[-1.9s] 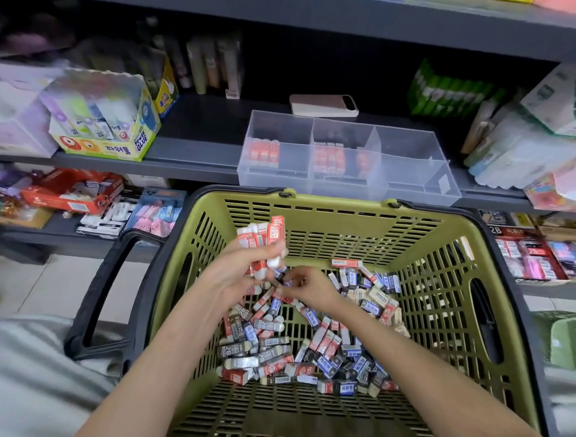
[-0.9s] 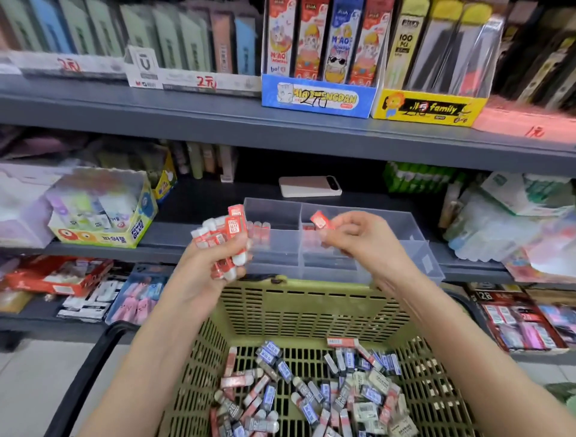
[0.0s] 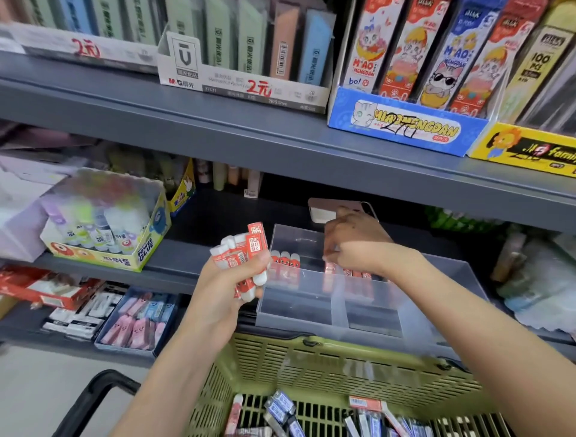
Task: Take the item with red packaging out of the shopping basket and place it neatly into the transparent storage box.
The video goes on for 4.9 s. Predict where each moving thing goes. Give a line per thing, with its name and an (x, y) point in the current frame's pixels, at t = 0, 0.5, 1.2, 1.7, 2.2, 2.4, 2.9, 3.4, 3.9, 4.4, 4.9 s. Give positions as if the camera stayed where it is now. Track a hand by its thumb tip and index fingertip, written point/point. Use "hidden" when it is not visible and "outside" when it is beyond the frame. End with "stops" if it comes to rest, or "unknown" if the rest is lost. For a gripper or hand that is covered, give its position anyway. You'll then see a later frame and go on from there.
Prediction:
bunch of red and white erasers: (241, 258) (245, 260) (245, 264) (230, 260) (231, 262) (233, 263) (239, 262) (234, 258) (222, 255) (227, 257) (241, 271)
red and white eraser: hidden hidden (285, 265) (314, 262) (317, 274) stops
red and white eraser: hidden hidden hidden hidden hidden hidden (276, 270) (317, 247) (310, 256) (307, 267) hidden
left hand: (272, 256)/(265, 245) (273, 258)/(272, 250) (266, 252)/(275, 254) (251, 249)/(253, 244) (253, 251)/(255, 246) (256, 253)/(258, 247) (280, 265)/(273, 264) (264, 250)/(260, 251) (248, 245)/(245, 242) (245, 242)/(248, 243) (260, 250)/(282, 249)
right hand: (321, 251)/(323, 253) (306, 232)/(297, 233) (289, 274)/(267, 257) (311, 250)/(305, 246) (315, 250)/(314, 257) (318, 239)/(315, 246) (276, 250)/(277, 256) (313, 258)/(318, 239) (307, 245)/(308, 233) (308, 247)/(305, 252) (266, 239)/(256, 244)

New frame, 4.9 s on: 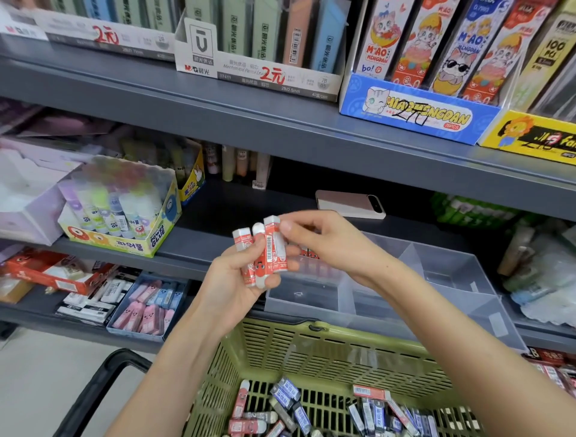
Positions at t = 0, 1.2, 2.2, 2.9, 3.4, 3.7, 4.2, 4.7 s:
bunch of red and white erasers: (252, 255) (264, 248) (345, 252) (242, 236) (235, 235) hidden hidden hidden
red and white eraser: (275, 243) (382, 266) hidden hidden hidden hidden hidden hidden
red and white eraser: hidden hidden (373, 275) (293, 239) (282, 248) stops
red and white eraser: hidden hidden hidden hidden (253, 242) (271, 258) (304, 239) (292, 250)
red and white eraser: hidden hidden hidden hidden (222, 231) (256, 226) (248, 237) (266, 225)
left hand: (270, 235)/(291, 235) (283, 237)/(295, 238) (386, 258)/(377, 275) (258, 210)/(277, 215) (256, 220)/(252, 225) (280, 214)/(269, 225) (243, 222)/(260, 226) (263, 229)/(264, 216)
right hand: (277, 225)/(266, 229) (381, 248)/(388, 248) (388, 275)/(379, 251) (292, 244)/(296, 240) (279, 231)/(291, 246) (278, 249)/(270, 228) (312, 232)/(307, 224) (296, 230)/(295, 233)

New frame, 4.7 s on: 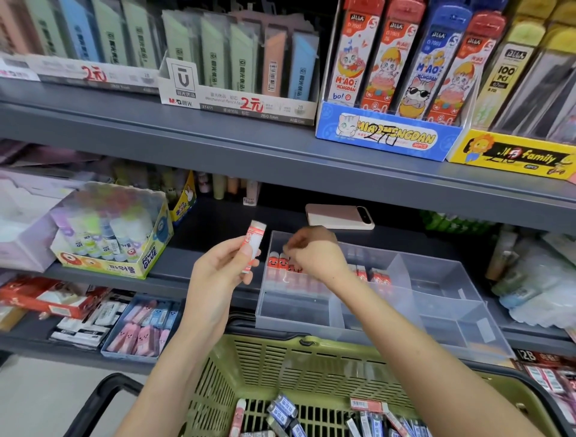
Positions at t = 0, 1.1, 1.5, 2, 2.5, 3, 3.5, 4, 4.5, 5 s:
red and white eraser: (253, 243) (380, 267) (375, 271) (373, 279) (371, 280) (397, 292) hidden hidden hidden hidden
red and white eraser: (366, 405) (366, 405) (366, 405) (366, 405) (366, 405) (366, 405) (366, 405) (354, 405) (298, 422) (242, 394)
left hand: (250, 247)/(251, 235) (375, 298)/(376, 280) (370, 294)/(372, 275) (370, 293)/(376, 271) (376, 297)/(368, 284) (358, 285)/(350, 280) (297, 397)/(307, 394) (306, 416)/(314, 418) (304, 412)/(305, 408) (248, 375)/(259, 377)
right hand: (285, 245)/(285, 248) (377, 258)/(376, 250) (368, 260)/(369, 254) (365, 258)/(364, 255) (364, 267)/(363, 271) (418, 318)/(409, 318) (381, 408)/(376, 410) (366, 417)/(368, 403) (307, 434)/(301, 426) outside

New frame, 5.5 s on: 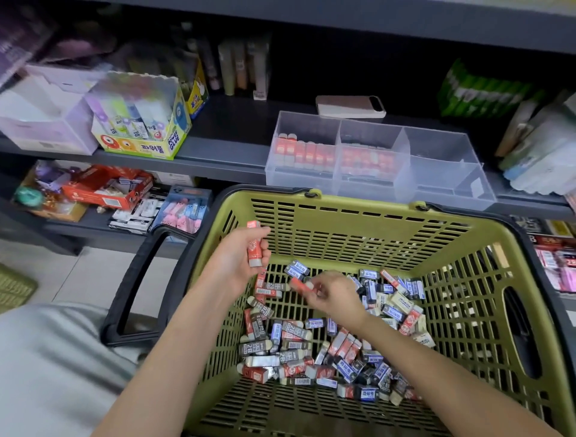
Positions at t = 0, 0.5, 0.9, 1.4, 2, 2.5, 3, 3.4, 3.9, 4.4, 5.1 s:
red and white eraser: (255, 244) (285, 251) (292, 251) (291, 251) hidden hidden hidden hidden hidden hidden hidden
red and white eraser: (302, 287) (296, 278) (295, 278) (293, 278) (290, 280) hidden hidden hidden hidden hidden hidden
bunch of red and white erasers: hidden (347, 345) (347, 345) (341, 333) (342, 277) (316, 214) (263, 114) (281, 100) stops
red and white eraser: hidden hidden hidden hidden hidden (336, 205) (359, 131) (358, 136) (343, 148) (343, 145) (343, 141)
red and white eraser: hidden hidden hidden hidden hidden hidden hidden hidden hidden (296, 135) (357, 148)
left hand: (274, 232)/(270, 232) (314, 253)/(311, 258) (320, 264)/(311, 263) (317, 263)/(309, 261) (321, 255)/(306, 255) (320, 214)/(309, 200) (269, 119)/(252, 115) (289, 110)/(273, 100) (286, 111)/(268, 97) (296, 111)/(280, 101) (304, 118)/(284, 106)
right hand: (299, 285)/(308, 295) (325, 274)/(320, 262) (350, 349)/(334, 323) (340, 339)/(336, 312) (327, 291)/(339, 274) (338, 218)/(333, 197) (368, 119)/(369, 111) (365, 126)/(362, 117) (344, 148)/(342, 144) (299, 126)/(300, 127) (356, 139)/(362, 137)

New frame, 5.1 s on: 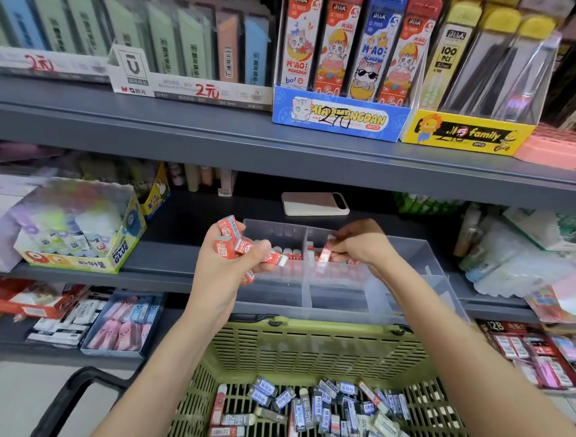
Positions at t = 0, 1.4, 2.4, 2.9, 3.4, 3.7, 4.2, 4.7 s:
bunch of red and white erasers: (243, 250) (247, 256) (247, 262) hidden hidden hidden hidden hidden
red and white eraser: (271, 258) (329, 252) stops
red and white eraser: hidden (254, 239) (284, 268) (343, 252) (339, 256) stops
red and white eraser: hidden hidden hidden (254, 275) (257, 273) (270, 268) (307, 242) (272, 242)
red and white eraser: hidden (235, 253) (245, 257) (237, 251) (238, 250) (246, 254) (195, 241) (212, 247)
left hand: (268, 248)/(248, 225) (263, 240)/(259, 238) (286, 264)/(277, 245) (262, 246)/(266, 237) (264, 244)/(269, 236) (269, 238)/(278, 232) (211, 217)/(224, 228) (207, 227)/(223, 220)
right hand: (324, 246)/(329, 243) (320, 245)/(334, 246) (287, 286)/(278, 271) (346, 253)/(357, 257) (347, 256)/(351, 256) (277, 264)/(282, 272) (302, 247)/(304, 253) (275, 237)/(266, 232)

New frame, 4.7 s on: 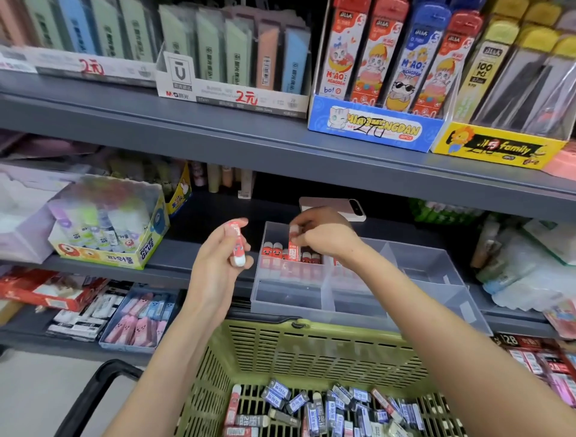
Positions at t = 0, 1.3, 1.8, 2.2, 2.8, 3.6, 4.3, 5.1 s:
red and white eraser: (294, 245) hidden (289, 257) stops
red and white eraser: (238, 247) (281, 261) (299, 250) (298, 255) (302, 262) stops
red and white eraser: hidden hidden hidden hidden (309, 436) (310, 436) (246, 401) (230, 388)
left hand: (234, 228)/(250, 222) (265, 240)/(260, 238) (271, 275)/(269, 234) (269, 275)/(267, 235) (274, 276)/(273, 236) (258, 373)/(269, 364) (251, 367)/(261, 371) (254, 359)/(256, 356)
right hand: (297, 240)/(288, 234) (274, 259)/(265, 245) (300, 242)/(297, 237) (298, 244)/(299, 245) (306, 251)/(301, 240) (321, 425)/(310, 415) (261, 417)/(260, 400) (256, 407)/(239, 389)

